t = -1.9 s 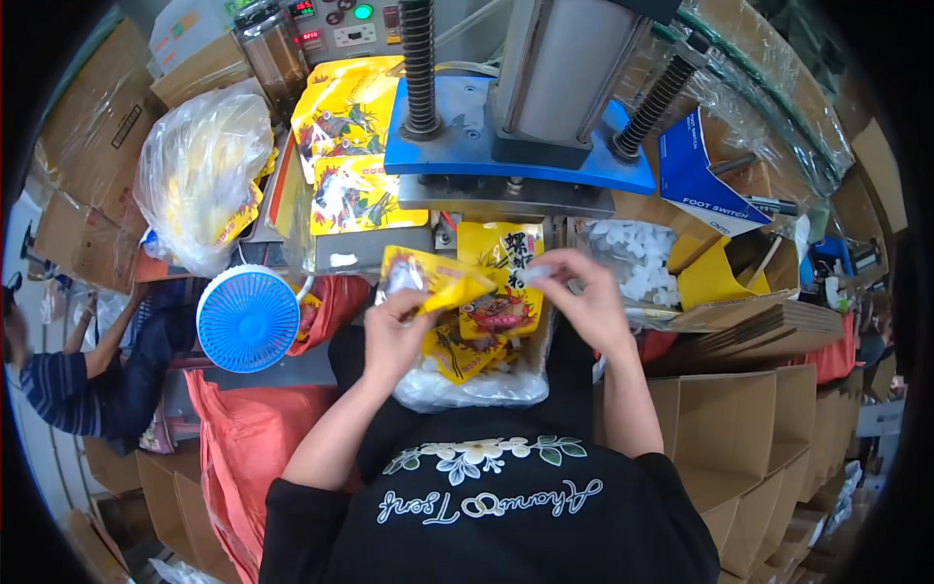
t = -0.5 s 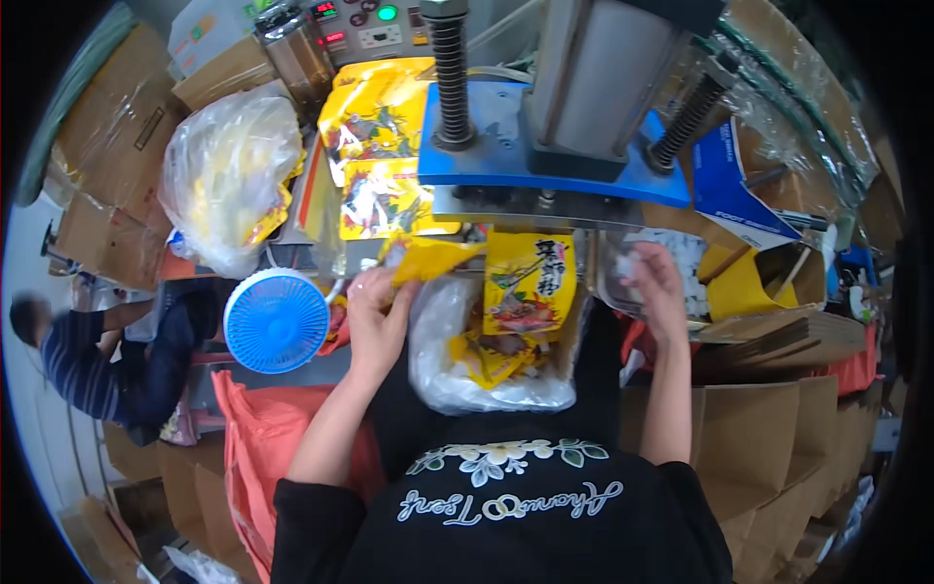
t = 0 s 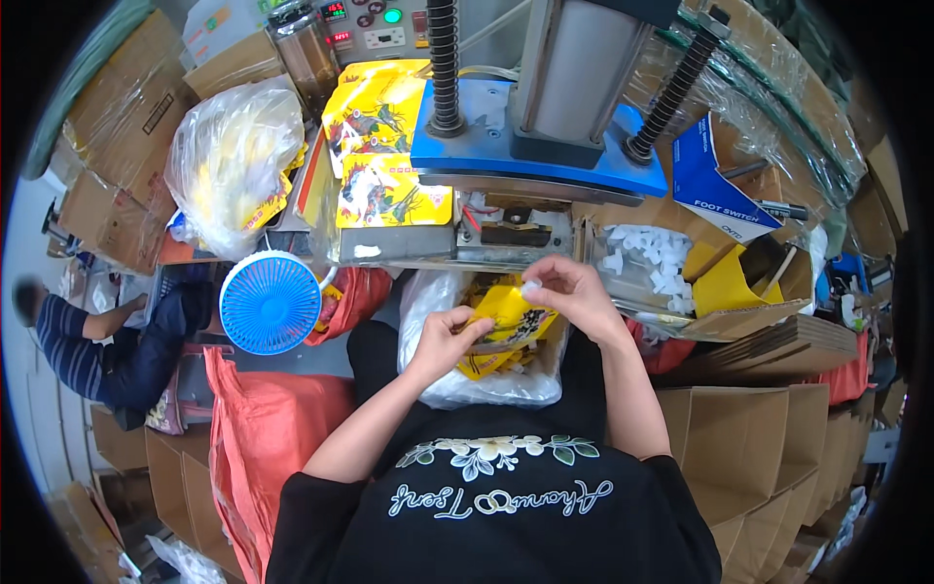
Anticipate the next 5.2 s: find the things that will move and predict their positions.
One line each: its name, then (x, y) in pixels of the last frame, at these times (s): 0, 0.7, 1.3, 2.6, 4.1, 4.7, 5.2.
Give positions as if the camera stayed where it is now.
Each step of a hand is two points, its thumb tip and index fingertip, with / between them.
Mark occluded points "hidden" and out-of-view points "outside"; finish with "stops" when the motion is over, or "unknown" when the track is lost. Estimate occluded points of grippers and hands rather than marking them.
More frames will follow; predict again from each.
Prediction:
yellow printed pouch: (506, 314) (520, 271) hidden hidden hidden hidden hidden
yellow printed pouch: (394, 191) (385, 192) (489, 307) (515, 276) hidden hidden hidden
yellow printed pouch: hidden hidden (386, 200) (440, 258) (517, 280) hidden hidden
yellow printed pouch: hidden hidden hidden (389, 191) (401, 233) (502, 303) (508, 281)
white plastic spout: hidden (612, 262) (522, 297) hidden hidden hidden hidden
white plastic spout: hidden hidden hidden hidden (610, 254) (528, 271) hidden
left hand: (489, 325)/(488, 324) (429, 224)/(402, 188) (467, 330)/(468, 321) (428, 282)/(427, 281) (387, 260)/(384, 249) (485, 316)/(484, 314) (482, 253)/(485, 253)
right hand: (528, 298)/(524, 277) (608, 265)/(613, 254) (526, 306)/(521, 286) (631, 262)/(630, 244) (608, 258)/(610, 247) (540, 287)/(538, 260) (615, 275)/(621, 263)

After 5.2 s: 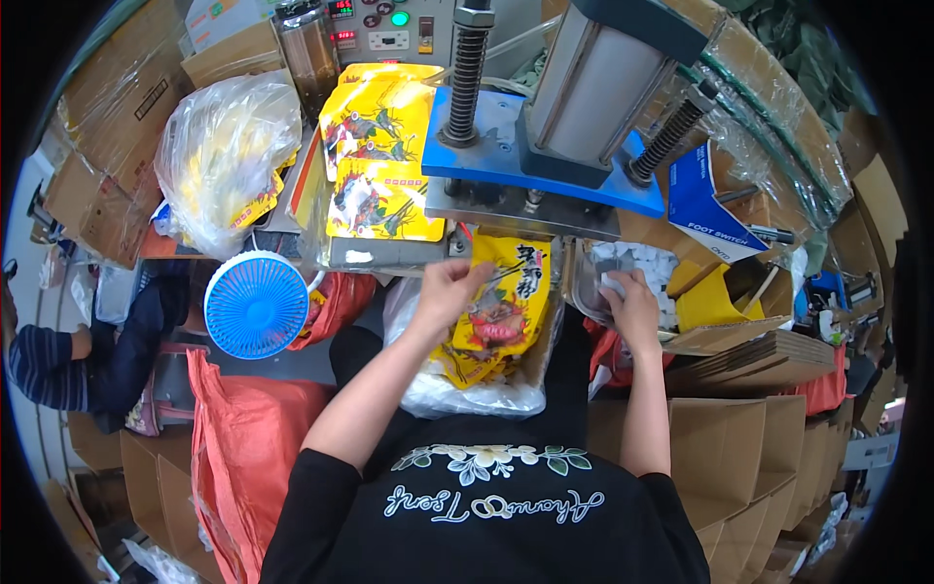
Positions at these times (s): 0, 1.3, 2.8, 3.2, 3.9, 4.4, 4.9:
yellow printed pouch: (384, 201) (511, 298) hidden hidden hidden hidden hidden
yellow printed pouch: hidden (388, 207) (511, 291) (515, 287) hidden hidden hidden
yellow printed pouch: hidden hidden (389, 198) (393, 211) (488, 324) (512, 290) (512, 292)
yellow printed pouch: hidden hidden hidden hidden (389, 202) (389, 202) (402, 244)
white plastic spout: (609, 280) (516, 228) hidden hidden hidden hidden hidden
white plastic spout: hidden hidden hidden (617, 264) (505, 297) hidden hidden
left hand: (480, 263)/(482, 263) (500, 274)/(504, 281) (503, 266)/(507, 270) (417, 263)/(401, 228) (465, 335)/(467, 330) (489, 263)/(495, 268) (390, 268)/(387, 259)
right hand: (606, 290)/(613, 278) (604, 270)/(616, 251) (603, 268)/(609, 252) (617, 263)/(621, 250) (515, 316)/(513, 304) (605, 275)/(612, 268) (601, 280)/(606, 267)

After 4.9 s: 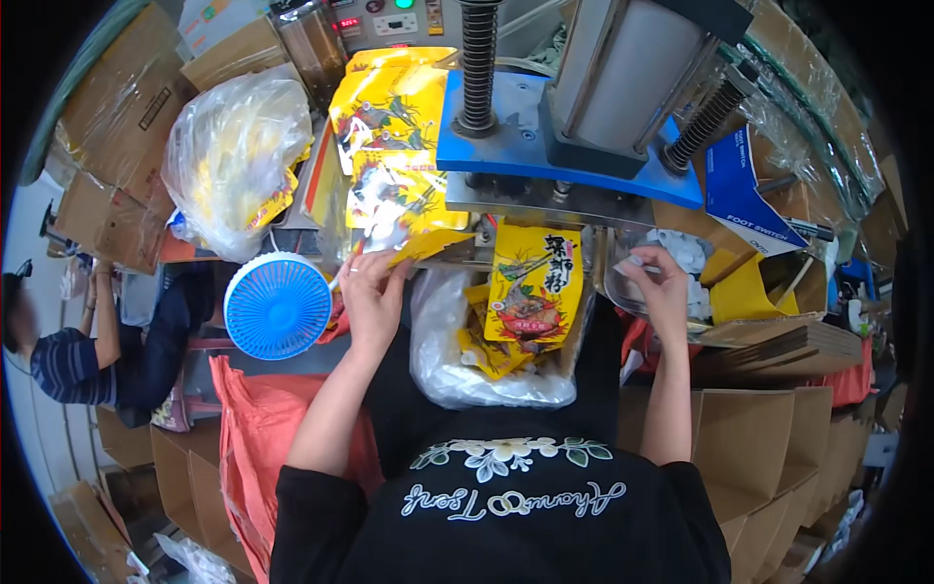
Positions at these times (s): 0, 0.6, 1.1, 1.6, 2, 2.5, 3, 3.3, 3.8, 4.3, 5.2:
yellow printed pouch: (416, 238) (516, 304) (533, 279) (533, 279) hidden hidden hidden hidden hidden hidden hidden
yellow printed pouch: hidden (399, 191) (399, 191) (442, 263) (515, 319) (542, 279) (531, 283) hidden hidden hidden hidden
yellow printed pouch: hidden hidden hidden (402, 186) (402, 186) (402, 186) (404, 211) (497, 289) (521, 322) (532, 287) (521, 282)
yellow printed pouch: hidden hidden hidden hidden hidden hidden hidden (399, 191) (399, 191) (399, 191) (461, 274)
white plastic spout: (630, 264) (540, 256) hidden hidden hidden hidden hidden hidden hidden hidden hidden
white plastic spout: hidden hidden (642, 255) (614, 256) (539, 299) hidden hidden hidden hidden hidden hidden
white plastic spout: hidden hidden hidden hidden hidden hidden (649, 258) (603, 277) (558, 309) (535, 216) (531, 225)
left hand: (405, 264)/(401, 254) (500, 308)/(497, 311) (499, 247)/(496, 239) (430, 290)/(430, 281) (492, 332)/(492, 335) (528, 255)/(529, 261) (426, 265)/(414, 240) (490, 312)/(491, 294) (508, 331)/(505, 325) (521, 258)/(525, 262) (460, 298)/(457, 291)
right hand: (627, 268)/(632, 254) (559, 282)/(566, 250) (642, 262)/(647, 252) (614, 264)/(620, 246) (540, 310)/(539, 285) (656, 262)/(661, 246) (650, 255)/(649, 243) (610, 278)/(612, 261) (558, 310)/(563, 291) (660, 249)/(672, 236) (599, 270)/(604, 252)

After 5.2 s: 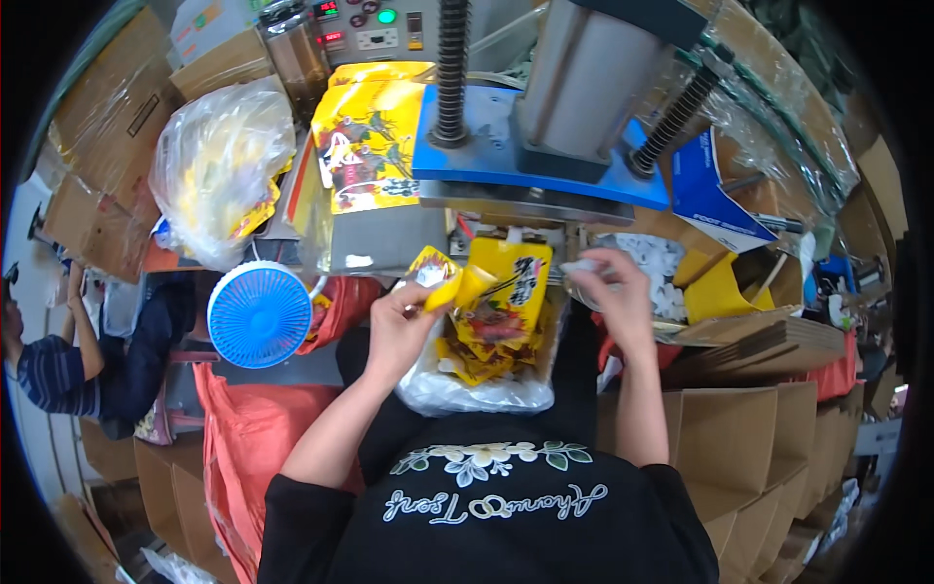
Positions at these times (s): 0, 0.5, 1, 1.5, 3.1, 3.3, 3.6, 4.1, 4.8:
yellow printed pouch: (445, 280) (511, 308) (520, 285) (520, 285) hidden hidden hidden hidden hidden
yellow printed pouch: (372, 164) (372, 164) (372, 164) (378, 234) (495, 265) (489, 272) (474, 270) (474, 270) hidden
stack of yellow pouches: (374, 109) (374, 109) (374, 109) (374, 109) (374, 109) (374, 109) (377, 118) (388, 152) (384, 153)
yellow printed pouch: hidden hidden hidden hidden hidden hidden hidden (397, 191) (411, 227)
white plastic spout: (579, 269) (519, 254) hidden hidden hidden hidden hidden hidden hidden
left hand: (444, 304)/(441, 297) (497, 303)/(494, 305) (489, 249)/(488, 251) (386, 273)/(382, 261) (498, 266)/(503, 273) (494, 266)/(499, 277) (364, 138)/(352, 120) (411, 183)/(409, 158) (412, 270)/(416, 256)
right hand: (579, 276)/(584, 259) (554, 277)/(558, 246) (624, 281)/(627, 267) (628, 279)/(634, 266) (509, 352)/(506, 326) (481, 345)/(485, 307) (481, 370)/(478, 348) (573, 351)/(562, 339) (640, 259)/(634, 256)

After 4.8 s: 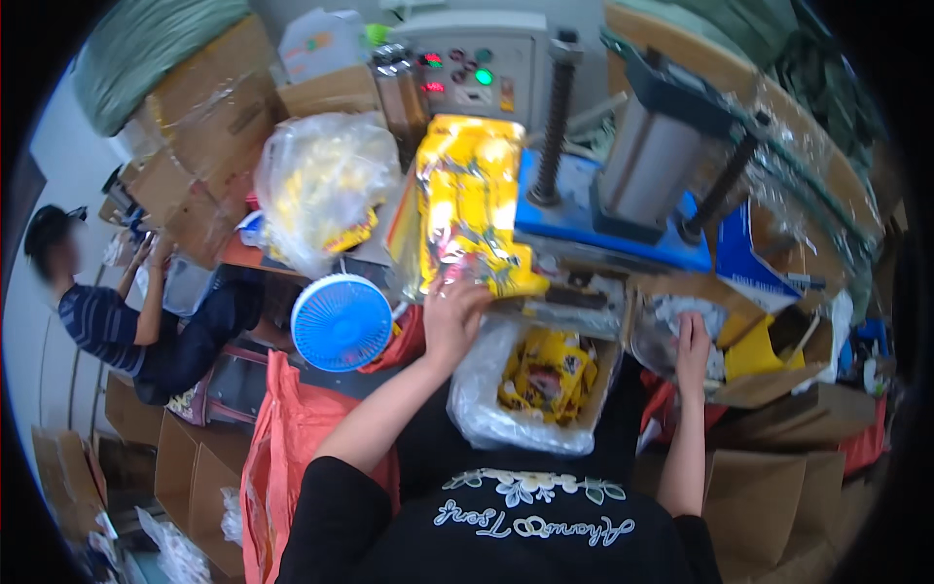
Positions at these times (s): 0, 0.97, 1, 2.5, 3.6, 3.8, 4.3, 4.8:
yellow printed pouch: (485, 270) (572, 335) (569, 339) hidden hidden hidden hidden hidden
yellow printed pouch: hidden (471, 235) (471, 235) (564, 339) hidden hidden hidden hidden
yellow printed pouch: hidden hidden hidden (468, 236) (562, 350) (573, 337) (572, 326) hidden
yellow printed pouch: hidden hidden hidden hidden (471, 235) (471, 235) (470, 264) (545, 365)
white plastic spout: hidden hidden hidden (655, 348) (580, 305) (581, 277) hidden hidden
white plastic spout: hidden hidden hidden hidden hidden hidden (649, 344) (577, 352)
left hand: (481, 309)/(486, 296) (559, 308)/(563, 320) (559, 306)/(564, 318) (558, 310)/(560, 325) (551, 342)/(548, 353) (563, 312)/(566, 323) (491, 315)/(483, 282) (532, 373)/(533, 368)
right hand: (681, 317)/(676, 314) (656, 314)/(660, 301) (656, 316)/(660, 303) (657, 349)/(660, 344) (606, 328)/(611, 301) (665, 331)/(672, 323) (648, 343)/(656, 334) (582, 353)/(578, 337)

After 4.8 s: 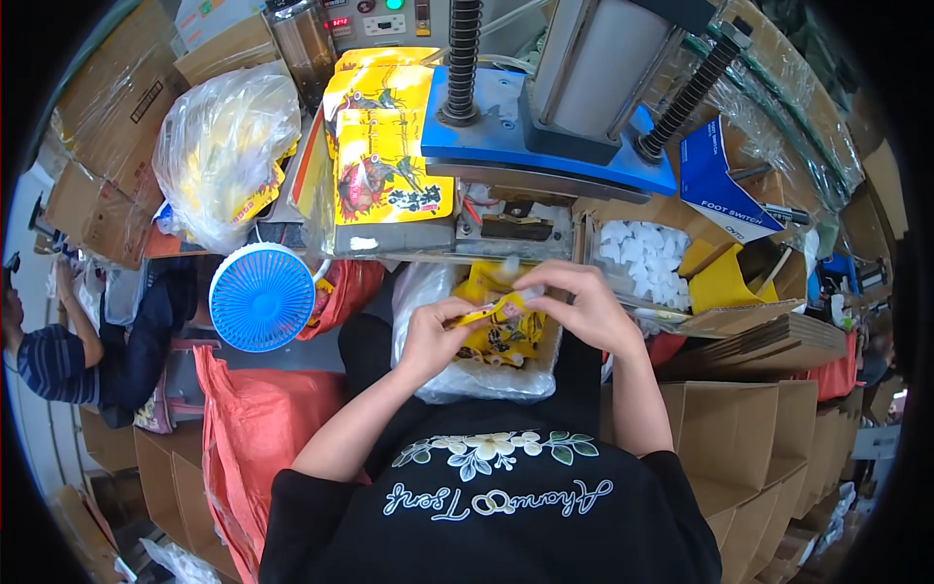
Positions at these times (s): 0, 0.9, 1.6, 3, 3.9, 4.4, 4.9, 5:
yellow printed pouch: (493, 311) (521, 260) hidden hidden hidden hidden hidden hidden
yellow printed pouch: (393, 174) (391, 172) (503, 305) hidden hidden hidden hidden hidden
yellow printed pouch: hidden hidden (396, 170) (496, 309) (517, 268) hidden hidden hidden
yellow printed pouch: hidden hidden hidden (395, 171) (399, 216) (490, 309) (520, 273) (516, 274)
white plastic spout: hidden (611, 246) (524, 274) hidden hidden hidden hidden hidden
white plastic spout: hidden hidden hidden hidden (613, 261) (518, 295) hidden hidden
left hand: (481, 319)/(481, 314) (435, 228)/(406, 187) (484, 306)/(480, 314) (481, 323)/(478, 320) (410, 260)/(402, 235) (469, 320)/(468, 313) (509, 246)/(512, 255) (506, 243)/(509, 253)
right hand: (535, 295)/(528, 277) (609, 249)/(614, 241) (523, 286)/(519, 265) (529, 294)/(529, 273) (610, 268)/(610, 255) (523, 301)/(522, 281) (621, 249)/(629, 232) (608, 257)/(614, 240)

